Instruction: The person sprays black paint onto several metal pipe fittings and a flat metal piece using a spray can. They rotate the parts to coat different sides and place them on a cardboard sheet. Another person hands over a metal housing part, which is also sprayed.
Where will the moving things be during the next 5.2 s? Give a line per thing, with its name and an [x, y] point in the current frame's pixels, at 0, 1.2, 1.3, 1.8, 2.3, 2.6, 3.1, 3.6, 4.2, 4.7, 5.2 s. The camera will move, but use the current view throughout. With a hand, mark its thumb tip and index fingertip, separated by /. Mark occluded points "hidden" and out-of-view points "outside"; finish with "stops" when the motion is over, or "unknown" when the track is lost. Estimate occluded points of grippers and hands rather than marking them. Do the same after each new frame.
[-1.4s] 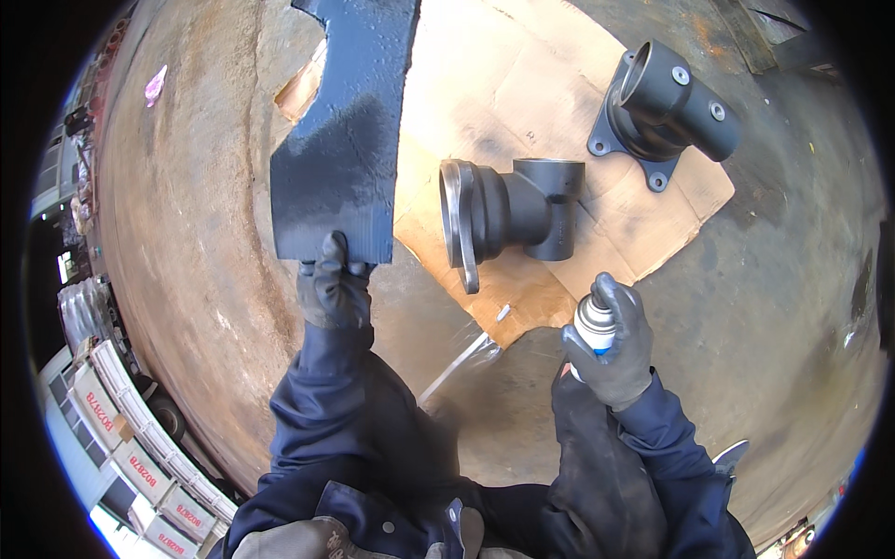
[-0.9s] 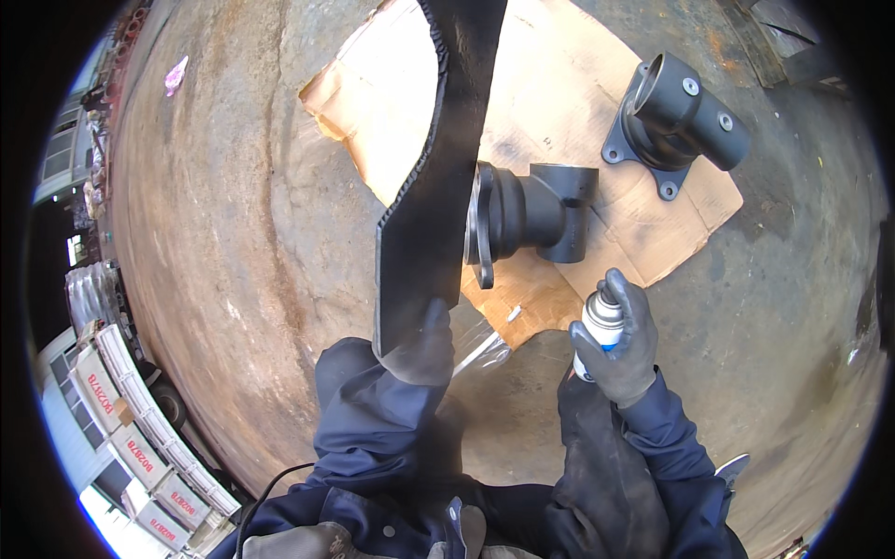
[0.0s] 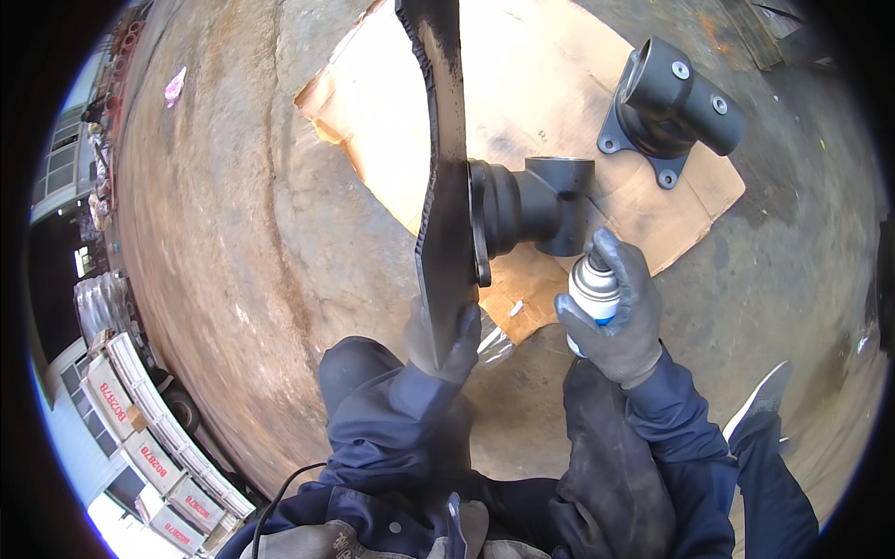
flat black notched plate: [447, 161] [462, 169] [467, 168] [466, 174] [464, 175] [465, 174] [464, 168] [463, 167] stops
white spray paint can: [593, 295] [557, 354] [555, 352] [565, 349] [574, 342] [569, 346] [587, 327] [583, 334] [566, 313] [589, 309] [584, 328]
right hand: [566, 303]/[600, 231] [544, 364]/[534, 305] [542, 367]/[530, 307] [554, 356]/[548, 300] [556, 355]/[559, 297] [553, 353]/[553, 304] [563, 337]/[581, 268] [565, 338]/[578, 271] [551, 329]/[562, 261] [569, 320]/[590, 256] [566, 333]/[580, 278]

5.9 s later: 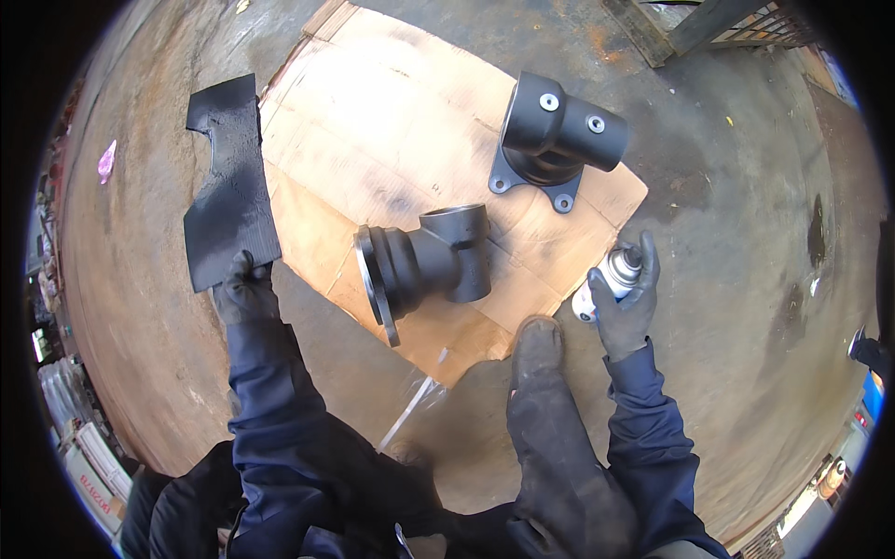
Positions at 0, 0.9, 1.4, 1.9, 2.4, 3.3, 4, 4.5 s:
flat black notched plate: [235, 182] [260, 156] [276, 166] stops
white spray paint can: [607, 282] [666, 286] [710, 290] [700, 294] stops
left hand: [239, 255]/[237, 247] [258, 222]/[261, 224] [261, 284]/[260, 279] [289, 411]/[278, 398] [274, 557]/[262, 534] unknown
right hand: [593, 277]/[640, 236] [673, 271]/[715, 265] [713, 280]/[749, 293] [633, 422]/[669, 410] outside outside/[737, 542] [789, 512]/[782, 503] [786, 514]/[780, 508]

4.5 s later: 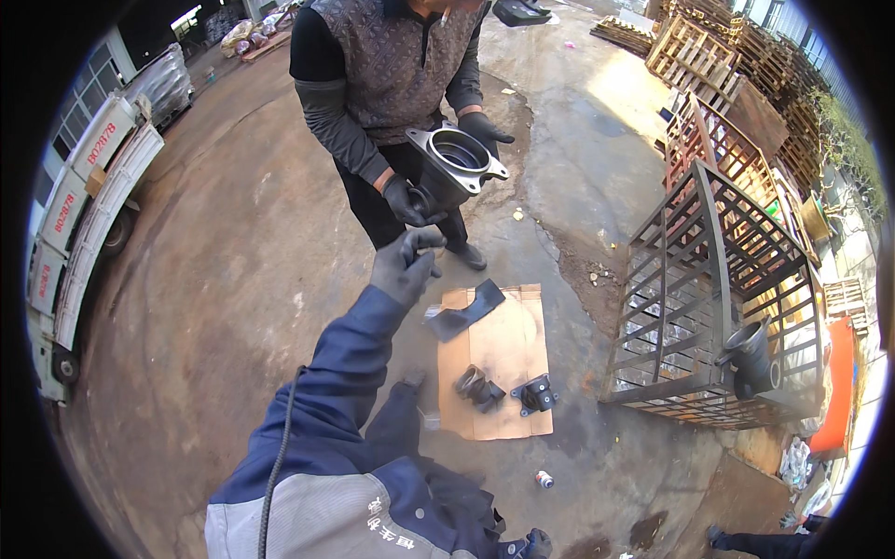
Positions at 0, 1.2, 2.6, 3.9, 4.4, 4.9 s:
left hand: [429, 258]/[436, 244] [426, 159]/[436, 149] [525, 459]/[533, 447] [762, 353]/[752, 331] [758, 344]/[748, 326] [759, 332]/[755, 330]
right hand: [533, 527]/[531, 527] [468, 477]/[475, 484] [564, 537]/[573, 538] [763, 379]/[786, 363] [758, 371]/[776, 355] [759, 367]/[776, 351]

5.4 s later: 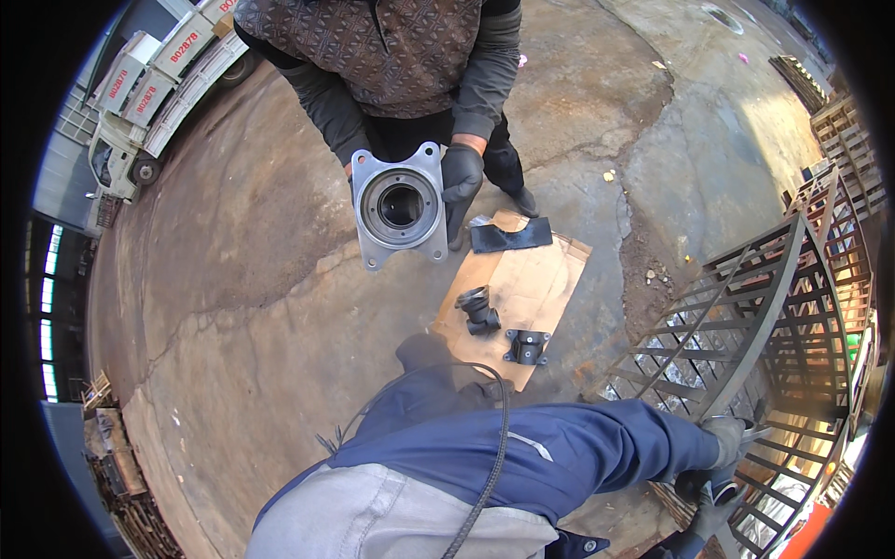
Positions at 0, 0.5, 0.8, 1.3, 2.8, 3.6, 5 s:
white spray paint can: [484, 427] [484, 427] [484, 427] [484, 427] [484, 427] [484, 427] [447, 340]
black flanged pipe fitting with shiny rim: [710, 479] [710, 479] [709, 474] [629, 431] [533, 291] stops
left hand: [743, 433]/[745, 441] [739, 446]/[740, 442] [736, 449]/[737, 438] [621, 427]/[616, 411] [507, 285]/[508, 268] [467, 254]/[463, 246] [452, 316]/[464, 313]
right hand: [710, 484]/[745, 484] [709, 487]/[742, 485] [707, 490]/[738, 487] [601, 461]/[652, 463] [526, 305]/[553, 299] [469, 368]/[474, 373] [465, 312]/[488, 325]

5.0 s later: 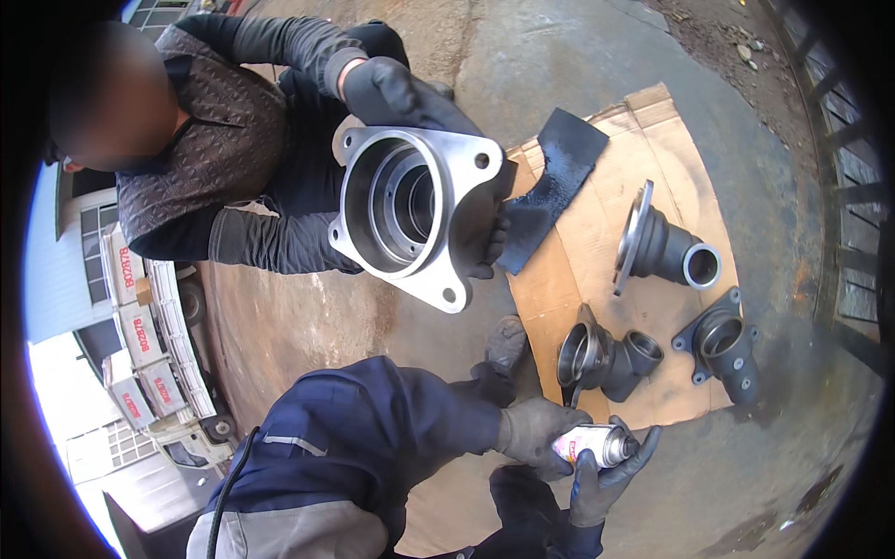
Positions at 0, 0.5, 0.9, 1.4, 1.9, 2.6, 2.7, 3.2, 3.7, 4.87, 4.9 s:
flat black notched plate: [557, 189] [557, 189] [534, 223] [552, 214] [586, 204] [619, 189] [621, 191] [635, 190] stops
white spray paint can: [593, 446] [648, 411] [642, 432] [650, 437] [648, 435] [647, 438] [647, 438] [643, 437] [636, 433] [695, 259] [692, 270]
left hand: [567, 470]/[588, 429] [591, 396]/[602, 343] [499, 248]/[489, 249] [509, 257]/[513, 259] [575, 275]/[581, 272] [615, 266]/[610, 270] [618, 264]/[614, 266] [628, 265]/[621, 268] [630, 270]/[628, 253] [627, 277]/[627, 227] [627, 278]/[627, 228]
right hand: [588, 453]/[653, 423] [637, 412]/[714, 386] [632, 436]/[703, 402] [644, 437]/[709, 412] [645, 435]/[708, 409] [644, 439]/[706, 414] [643, 440]/[706, 414] [640, 439]/[703, 412] [630, 435]/[694, 407] [673, 266]/[695, 219] [672, 273]/[695, 226]

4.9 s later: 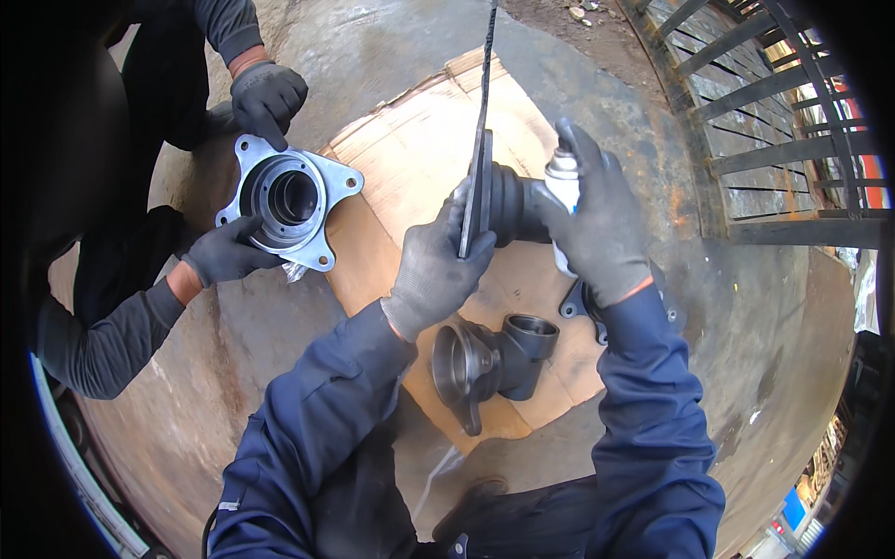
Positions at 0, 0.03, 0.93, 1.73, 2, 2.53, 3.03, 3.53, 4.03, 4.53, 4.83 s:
flat black notched plate: [478, 140] [478, 138] [478, 138] [479, 136] [478, 138] [479, 145] [412, 108] [411, 108] [427, 112] [406, 118] [410, 122]
white spray paint can: [564, 203] [564, 215] [537, 272] [578, 275] [567, 242] [598, 244] [566, 372] [573, 379] [588, 387] [726, 377] [692, 371]
left hand: [488, 243]/[471, 185] [487, 244]/[471, 186] [487, 242]/[473, 192] [487, 240]/[473, 197] [486, 240]/[478, 224] [490, 240]/[470, 192] [444, 202]/[442, 207] [416, 175]/[418, 166] [420, 169]/[426, 170] [363, 181]/[371, 177] [378, 214]/[383, 207]
right hand: [544, 209]/[560, 142] [546, 219]/[562, 150] [528, 280]/[538, 215] [556, 261]/[591, 200] [549, 250]/[578, 191] [577, 249]/[615, 193] [554, 366]/[595, 314] [554, 380]/[597, 327] [573, 387]/[617, 334] [732, 373]/[784, 372] [697, 366]/[732, 369]

